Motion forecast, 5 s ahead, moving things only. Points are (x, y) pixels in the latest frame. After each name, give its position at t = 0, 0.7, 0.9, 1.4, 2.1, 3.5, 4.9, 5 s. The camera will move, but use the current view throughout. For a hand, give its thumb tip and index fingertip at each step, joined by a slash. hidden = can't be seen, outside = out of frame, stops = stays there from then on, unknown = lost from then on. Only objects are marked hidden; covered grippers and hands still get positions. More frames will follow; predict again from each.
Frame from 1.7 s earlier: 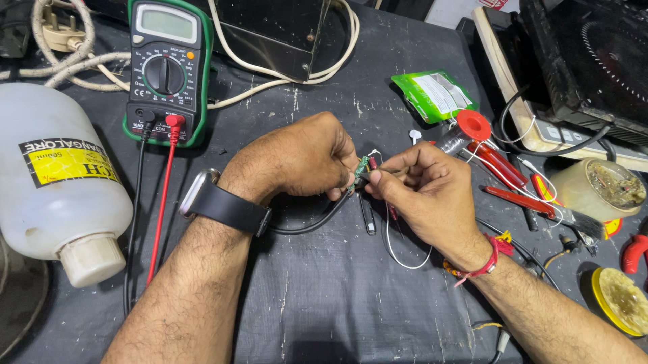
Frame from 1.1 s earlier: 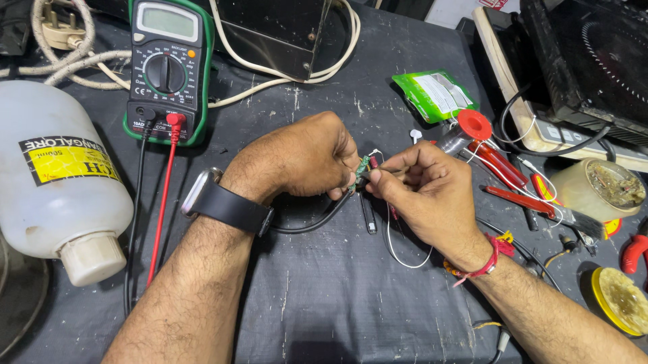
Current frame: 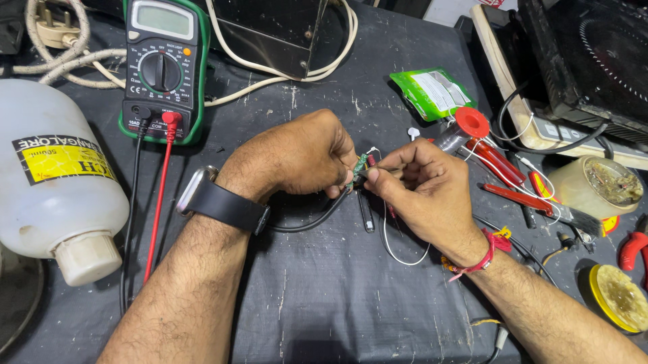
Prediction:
thin metal blade tool: (388, 171) (391, 166) (391, 166) (389, 165) (393, 165) (453, 166) hidden hidden
left hand: (345, 177)/(344, 183) (352, 177)/(349, 181) (353, 177)/(349, 180) (354, 177)/(351, 181) (345, 182)/(347, 184) (355, 172)/(357, 169) (346, 177)/(343, 171) (345, 177)/(344, 172)
right hand: (374, 174)/(382, 169) (379, 168)/(382, 162) (378, 169)/(382, 162) (378, 167)/(381, 161) (382, 167)/(386, 163) (452, 171)/(457, 159) (398, 206)/(401, 199) (391, 211)/(395, 203)

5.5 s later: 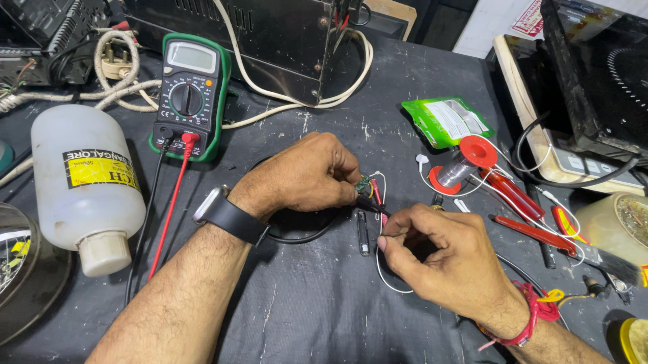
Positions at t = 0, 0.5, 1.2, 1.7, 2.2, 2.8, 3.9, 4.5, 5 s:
thin metal blade tool: hidden hidden (435, 191) (436, 196) (426, 203) hidden (404, 198) (394, 205) (390, 208)
right hand: (385, 243)/(390, 237) (387, 240)/(390, 233) (434, 201)/(442, 189) (433, 197)/(436, 192) (423, 203)/(430, 199) (416, 204)/(421, 196) (401, 213)/(400, 197) (400, 217)/(399, 206) (396, 218)/(395, 209)

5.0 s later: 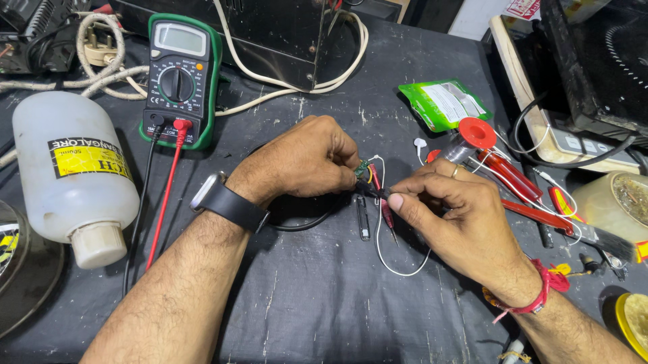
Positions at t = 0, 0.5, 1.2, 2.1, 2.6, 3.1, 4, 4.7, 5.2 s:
small green circuit board with attached wires: (361, 169) (362, 170) (360, 169) (362, 169) (362, 168) (362, 166) (358, 169) (372, 163) (370, 148)
thin metal blade tool: (388, 192) (384, 196) (383, 196) (387, 196) (425, 165) (419, 167) (423, 161) (309, 255) (195, 349)
left hand: (350, 183)/(349, 180) (350, 184)/(349, 181) (350, 184)/(348, 180) (349, 183)/(348, 180) (351, 183)/(352, 178) (353, 180)/(355, 177) (351, 184)/(350, 178) (361, 175)/(364, 177) (356, 166)/(360, 166)
right hand: (394, 203)/(393, 193) (388, 208)/(388, 200) (387, 209)/(385, 201) (392, 208)/(392, 198) (426, 174)/(434, 157) (420, 181)/(428, 166) (430, 170)/(432, 153) (416, 179)/(419, 158) (215, 348)/(218, 333)

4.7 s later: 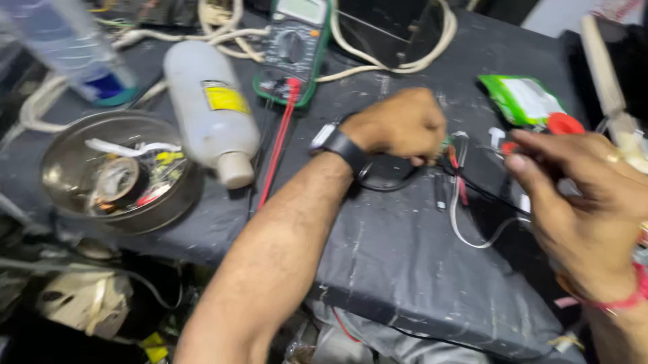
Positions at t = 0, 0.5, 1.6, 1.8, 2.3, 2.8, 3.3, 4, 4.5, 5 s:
small green circuit board with attached wires: (446, 145) (445, 130) stops
thin metal blade tool: (392, 212) (292, 270) (307, 246) (294, 236) (298, 233) (293, 231) (304, 199) (306, 207) (320, 199) (293, 295)
left hand: (433, 155)/(435, 157) (427, 146)/(431, 147) (427, 143)/(430, 144) (427, 145)/(430, 147) (425, 143)/(426, 144) (430, 145)/(428, 146) (433, 142)/(429, 143) stops
right hand: (502, 159)/(510, 139) (308, 273)/(314, 260) (318, 246)/(331, 238) (307, 241)/(318, 235) (314, 239)/(326, 234) (311, 239)/(320, 234) (321, 205)/(326, 196) (323, 209)/(329, 198) (330, 227)/(334, 216) (311, 289)/(316, 278)

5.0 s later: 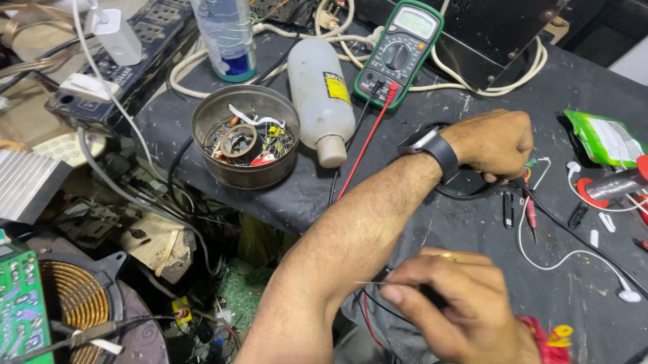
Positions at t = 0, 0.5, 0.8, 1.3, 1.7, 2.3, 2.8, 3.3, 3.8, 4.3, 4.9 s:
small green circuit board with attached wires: (531, 164) (522, 169) (531, 174) (530, 174) (522, 180) (506, 173) (510, 178) (502, 174) (504, 175) (519, 177) (523, 178)
thin metal blade tool: (376, 283) (378, 265) (412, 268) (483, 276) (538, 282) outside (646, 242) (626, 248) (627, 248) (614, 247) (610, 246)
left hand: (511, 169)/(503, 173) (508, 175)/(505, 178) (516, 177)/(513, 180) (515, 184)/(516, 187) (511, 186)/(511, 190) (490, 178)/(497, 183) (498, 185)/(498, 189) (489, 178)/(486, 186) (494, 180)/(492, 186) (508, 183)/(509, 186) (510, 183)/(509, 187)
right hand: (393, 281)/(400, 272) (392, 258)/(402, 258) (439, 260)/(449, 259) (467, 347)/(464, 328) (535, 297)/(563, 290) outside outside (647, 255)/(647, 251) (638, 257)/(641, 249) (622, 257)/(629, 252) (618, 257)/(625, 252)

